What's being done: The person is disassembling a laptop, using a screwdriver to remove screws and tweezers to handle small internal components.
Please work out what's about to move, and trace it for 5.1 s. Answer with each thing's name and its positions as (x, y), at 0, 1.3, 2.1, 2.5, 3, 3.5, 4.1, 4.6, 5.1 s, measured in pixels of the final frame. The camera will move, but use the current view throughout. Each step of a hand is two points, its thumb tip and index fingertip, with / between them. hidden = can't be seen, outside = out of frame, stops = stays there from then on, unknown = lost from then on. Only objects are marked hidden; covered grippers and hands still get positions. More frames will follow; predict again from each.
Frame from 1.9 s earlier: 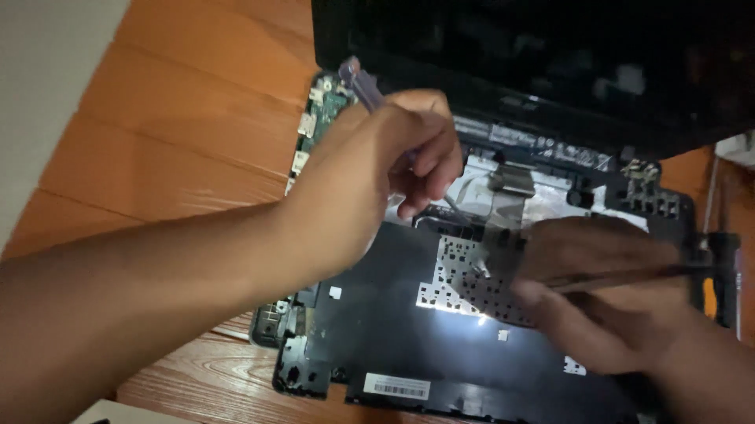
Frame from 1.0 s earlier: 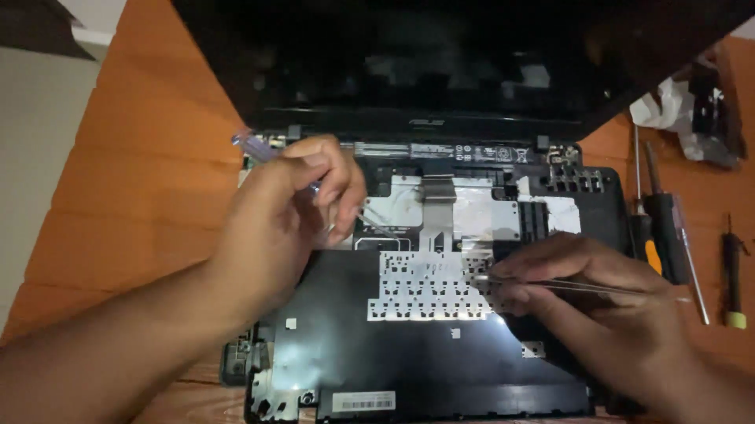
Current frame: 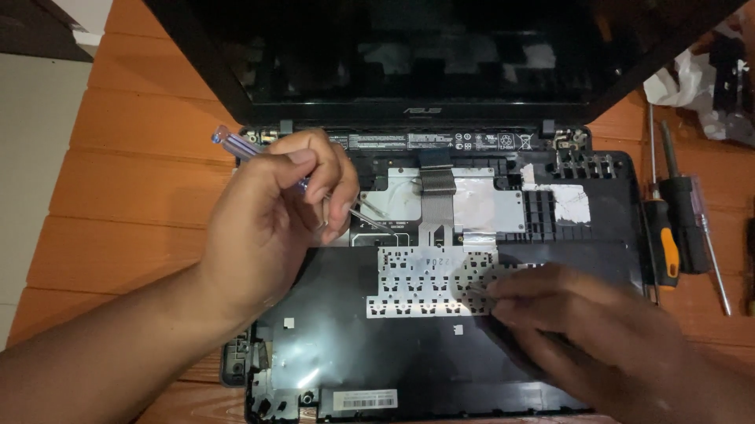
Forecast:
black metal tweezers: (566, 340) (562, 357) hidden hidden hidden (568, 336) (565, 340) (567, 345) (599, 301)
right hand: (514, 344)/(502, 319) (525, 360)/(489, 312) (502, 357)/(487, 319) (503, 363)/(487, 316) (495, 341)/(484, 313) (499, 335)/(485, 302) (518, 334)/(493, 302) (500, 326)/(497, 304) (520, 289)/(519, 290)

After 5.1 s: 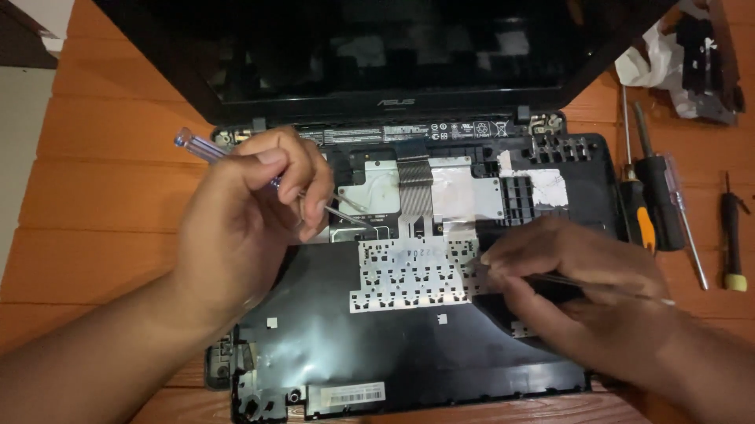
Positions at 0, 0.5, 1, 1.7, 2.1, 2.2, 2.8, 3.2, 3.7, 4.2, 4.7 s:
black metal tweezers: (574, 283) (585, 265) (584, 285) (584, 313) (590, 309) (591, 308) (600, 302) (606, 298) (613, 306) (611, 319) hidden
right hand: (498, 276)/(497, 276) (508, 272)/(510, 267) (512, 313)/(505, 287) (504, 304)/(515, 296) (526, 323)/(508, 305) (531, 329)/(503, 304) (522, 320)/(498, 298) (522, 299)/(525, 283) (528, 311)/(535, 299) (531, 303)/(544, 302) (545, 309)/(550, 305)

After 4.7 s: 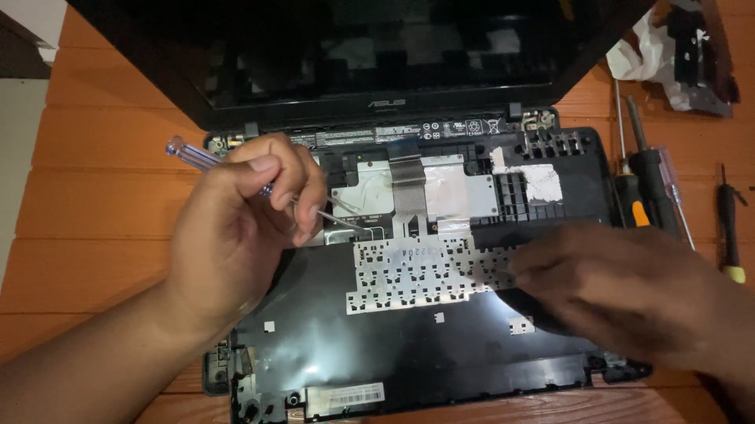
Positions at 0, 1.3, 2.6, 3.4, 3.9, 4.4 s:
screwdriver with clear purple handle: (267, 190) (268, 190) (232, 272) (355, 328) (350, 358) (365, 333)
black metal tweezers: hidden (623, 296) (631, 294) (628, 241) (587, 260) (580, 237)
left hand: (272, 172)/(279, 208) (274, 173)/(280, 210) (283, 265)/(309, 305) (364, 306)/(382, 300) (366, 336)/(389, 343) (376, 337)/(399, 336)
right hand: (540, 306)/(545, 301) (549, 294)/(545, 287) (601, 282)/(581, 293) (591, 253)/(536, 241) (526, 268)/(514, 253) (524, 258)/(503, 251)

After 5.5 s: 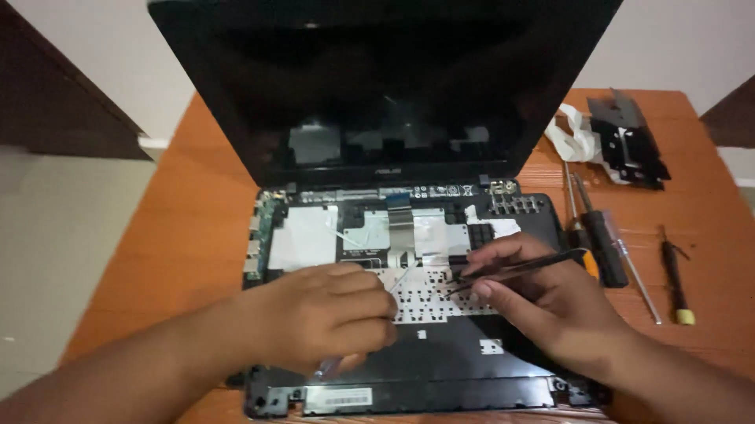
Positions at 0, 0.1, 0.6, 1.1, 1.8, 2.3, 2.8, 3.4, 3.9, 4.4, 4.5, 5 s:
screwdriver with clear purple handle: (356, 326) (361, 328) (377, 308) (372, 285) (374, 290) stops
black metal tweezers: (517, 270) (524, 267) (527, 257) (512, 267) (513, 306) (510, 338) (512, 336) (515, 311) (514, 310) (515, 307) (514, 307) (510, 315)
left hand: (374, 341)/(384, 337) (378, 334)/(384, 336) (381, 315)/(392, 315) (387, 307)/(394, 286) (383, 310)/(394, 298) (382, 317)/(393, 301) (383, 318)/(394, 302) (378, 308)/(392, 296) stops
right hand: (482, 287)/(473, 267) (485, 286)/(477, 269) (495, 275)/(482, 249) (480, 294)/(476, 284) (474, 319)/(466, 309) (469, 345)/(463, 331) (472, 338)/(462, 330) (478, 318)/(468, 308) (474, 320)/(467, 307) (477, 317)/(467, 306) (479, 314)/(466, 305) (475, 320)/(464, 312)

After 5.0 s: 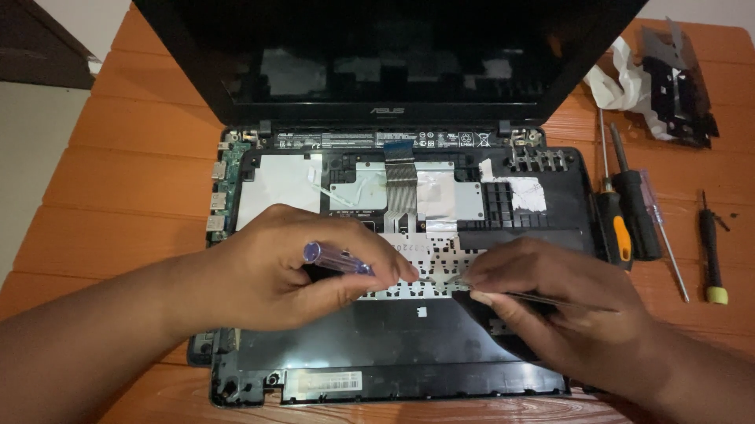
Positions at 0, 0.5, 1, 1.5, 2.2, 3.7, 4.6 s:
screwdriver with clear purple handle: (369, 269) (369, 281) (364, 284) (342, 193) (348, 203) (359, 222) (349, 220)
black metal tweezers: (533, 297) (539, 310) (558, 263) (549, 235) (550, 236) stops
left hand: (373, 287)/(394, 277) (376, 304)/(395, 290) (371, 304)/(387, 293) (361, 209)/(367, 199) (358, 215)/(377, 209) (376, 237)/(380, 219) (378, 237)/(371, 228)
right hand: (488, 299)/(476, 290) (488, 312)/(477, 299) (501, 272)/(496, 259) (501, 252)/(497, 251) (500, 253)/(487, 271) (499, 262)/(495, 252) (502, 266)/(500, 246)

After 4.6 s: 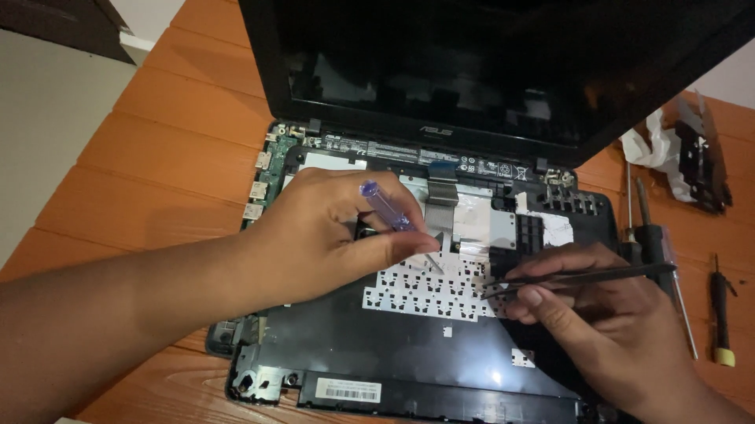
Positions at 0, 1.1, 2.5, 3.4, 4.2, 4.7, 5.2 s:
screwdriver with clear purple handle: (403, 226) (407, 239) (407, 249) (411, 261) stops
black metal tweezers: (578, 278) (578, 281) (580, 280) (582, 279) (588, 277) (579, 282) (575, 343)
left hand: (432, 247)/(421, 238) (433, 270)/(423, 252) (432, 277)/(426, 261) (429, 291)/(434, 269) stops
right hand: (528, 294)/(526, 275) (528, 297)/(528, 275) (527, 294)/(524, 283) (529, 293)/(526, 283) (535, 288)/(533, 276) (529, 294)/(522, 292) (521, 329)/(553, 315)

